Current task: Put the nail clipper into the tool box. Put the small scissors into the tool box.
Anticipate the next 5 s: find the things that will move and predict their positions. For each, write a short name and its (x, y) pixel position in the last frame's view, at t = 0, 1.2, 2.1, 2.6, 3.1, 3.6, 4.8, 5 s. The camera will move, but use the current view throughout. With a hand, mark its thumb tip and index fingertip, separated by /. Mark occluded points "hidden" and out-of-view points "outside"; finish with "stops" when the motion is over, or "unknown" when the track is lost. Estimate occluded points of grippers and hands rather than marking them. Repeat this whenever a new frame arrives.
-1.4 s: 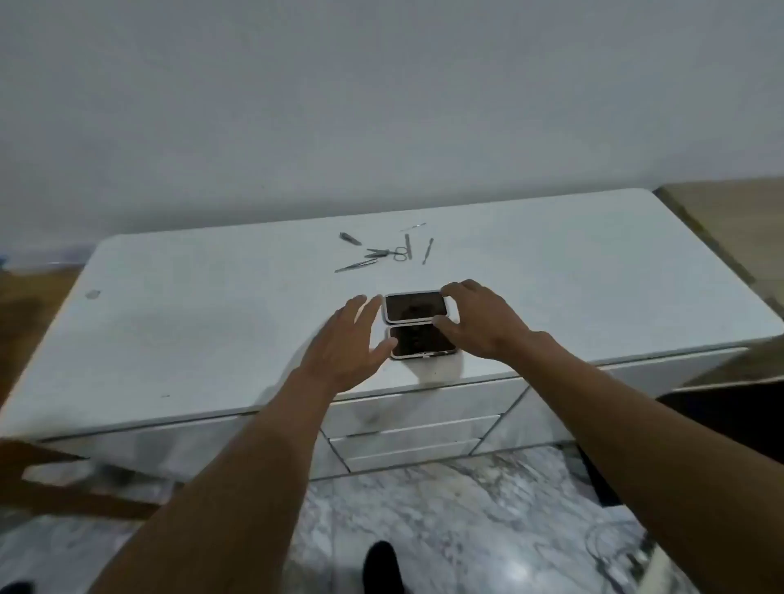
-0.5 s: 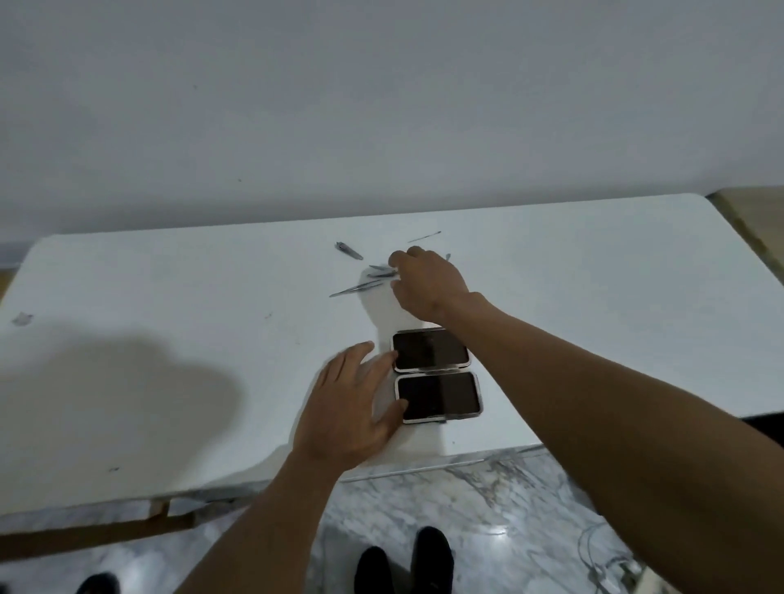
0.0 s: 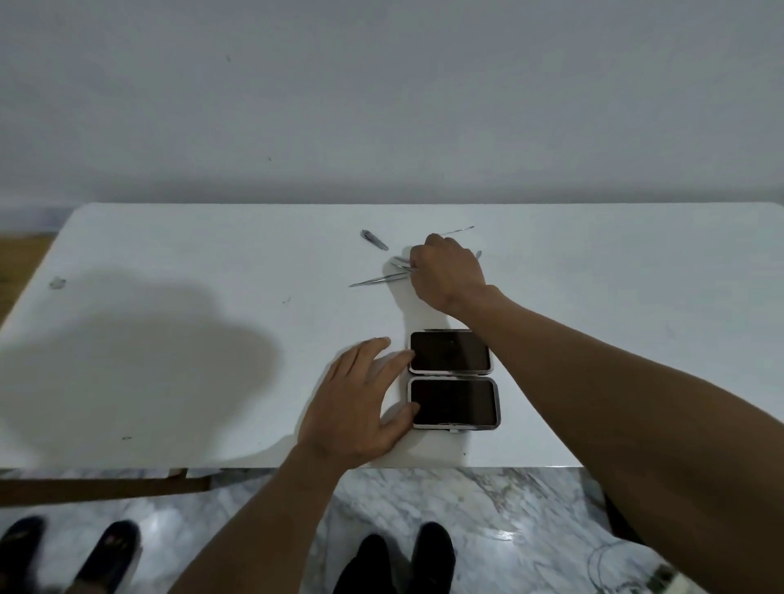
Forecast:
silver straight-edge nail clipper: (403, 266) (473, 395) (464, 418) (462, 414) (444, 412) stops
right hand: (421, 265)/(420, 263) (486, 386)/(480, 383) (474, 417)/(475, 423) (481, 414)/(472, 411) (466, 412)/(459, 408) (467, 412)/(459, 406) (384, 234)/(377, 232) (386, 234)/(378, 235)

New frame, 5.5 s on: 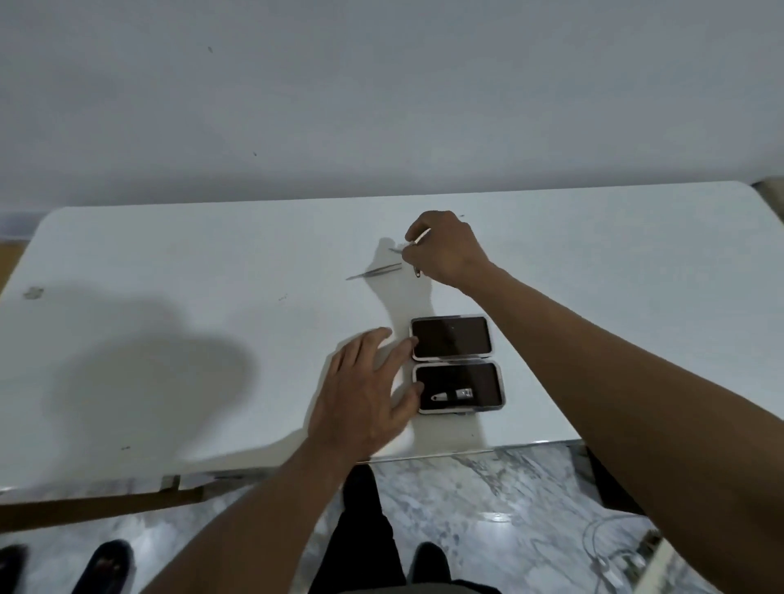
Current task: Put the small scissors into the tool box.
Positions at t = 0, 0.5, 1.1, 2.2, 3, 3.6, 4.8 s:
silver slanted nail clipper: (416, 268) (466, 360) (475, 372) (447, 372) stops
small metal scissors: (397, 251) (397, 251) (397, 251) (397, 251) (416, 254) (415, 254) (498, 383)
right hand: (413, 250)/(409, 240) (464, 354)/(481, 343) (485, 366)/(483, 359) (461, 375)/(460, 368) (439, 254)/(435, 255) (434, 264)/(440, 256) (528, 374)/(536, 369)

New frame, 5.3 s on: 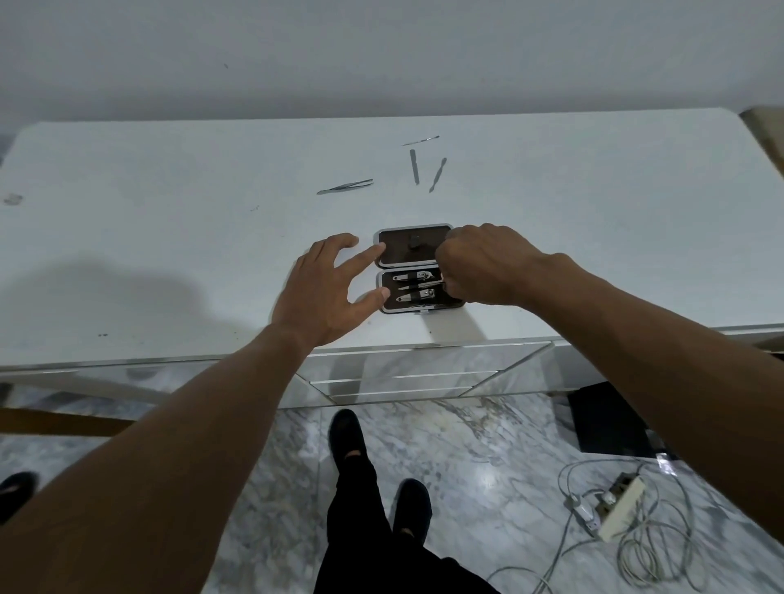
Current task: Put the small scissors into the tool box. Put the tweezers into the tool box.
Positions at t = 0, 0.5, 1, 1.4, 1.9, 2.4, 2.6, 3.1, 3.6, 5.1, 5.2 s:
metal tweezers: (345, 186) (345, 186) (345, 186) (345, 186) (345, 186) (345, 186) (343, 186) (365, 189) (423, 215) (412, 246) (412, 246)
right hand: (459, 271)/(462, 268) (451, 278)/(457, 285) (449, 275)/(453, 286) (448, 275)/(451, 285) (431, 230)/(429, 236) (365, 172)/(358, 162) (370, 172)/(361, 179) (389, 190)/(385, 188) (454, 211)/(438, 211) (438, 238)/(427, 242) (439, 239)/(427, 241)

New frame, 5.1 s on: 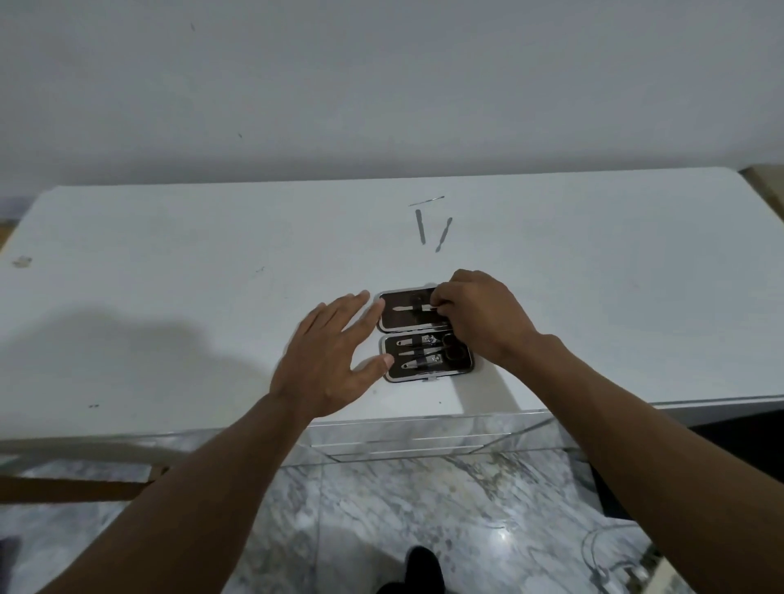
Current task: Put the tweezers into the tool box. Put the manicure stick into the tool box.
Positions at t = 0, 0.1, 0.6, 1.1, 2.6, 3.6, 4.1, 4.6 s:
flat metal manicure file stick: (420, 227) (420, 227) (420, 227) (420, 227) (408, 240) (402, 242) (400, 240) (432, 258)
right hand: (446, 300)/(435, 303) (447, 301)/(434, 302) (440, 301)/(428, 301) (445, 304)/(428, 300) (415, 254)/(431, 239) (424, 235)/(425, 224) (412, 252)/(419, 231) (452, 253)/(443, 262)

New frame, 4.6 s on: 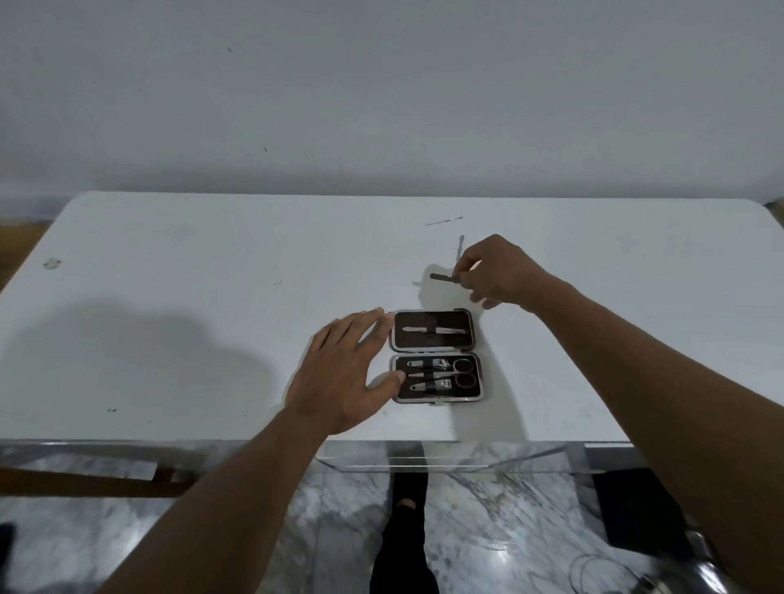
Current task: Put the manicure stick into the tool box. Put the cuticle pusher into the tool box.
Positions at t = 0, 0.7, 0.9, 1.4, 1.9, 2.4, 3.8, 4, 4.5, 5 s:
flat metal manicure file stick: (448, 279) (457, 336) (458, 342) (456, 338) (446, 339) (442, 338) (423, 339) stops
double-ended metal cuticle pusher: (459, 251) (459, 251) (459, 251) (459, 251) (459, 251) (459, 251) (459, 251) (459, 251) (459, 251) (460, 272)
right hand: (468, 277)/(459, 285) (484, 341)/(478, 337) (489, 341)/(480, 337) (486, 333)/(476, 335) (484, 331)/(467, 333) (477, 331)/(458, 334) (451, 329)/(436, 321) (459, 327)/(444, 320) (481, 275)/(469, 267) (475, 267)/(469, 264)

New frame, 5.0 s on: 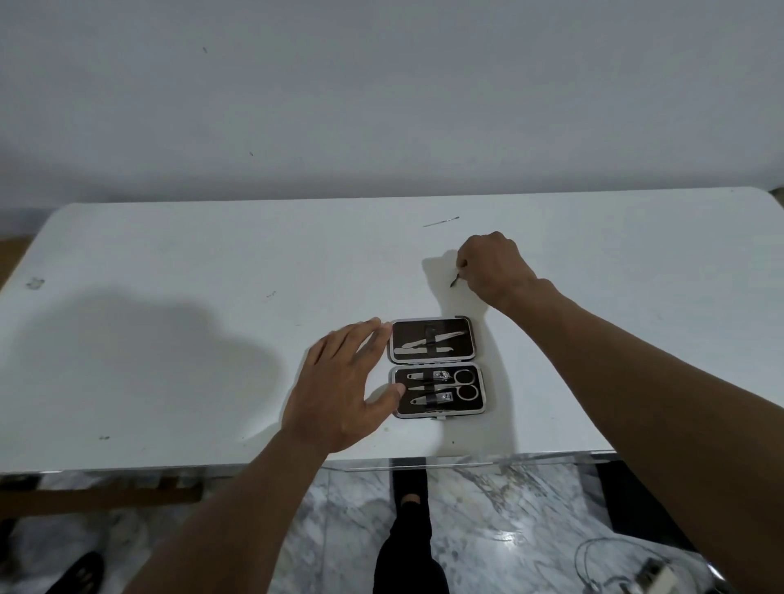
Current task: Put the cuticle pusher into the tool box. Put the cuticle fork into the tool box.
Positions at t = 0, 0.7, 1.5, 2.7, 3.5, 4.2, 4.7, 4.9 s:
double-ended metal cuticle pusher: (458, 277) (459, 280) (458, 327) (434, 329) (421, 328) stops
right hand: (474, 271)/(467, 267) (468, 290)/(481, 283) (485, 320)/(467, 321) (472, 321)/(454, 324) (461, 322)/(442, 322) (455, 303)/(447, 306) (458, 251)/(452, 236) (464, 237)/(450, 214)

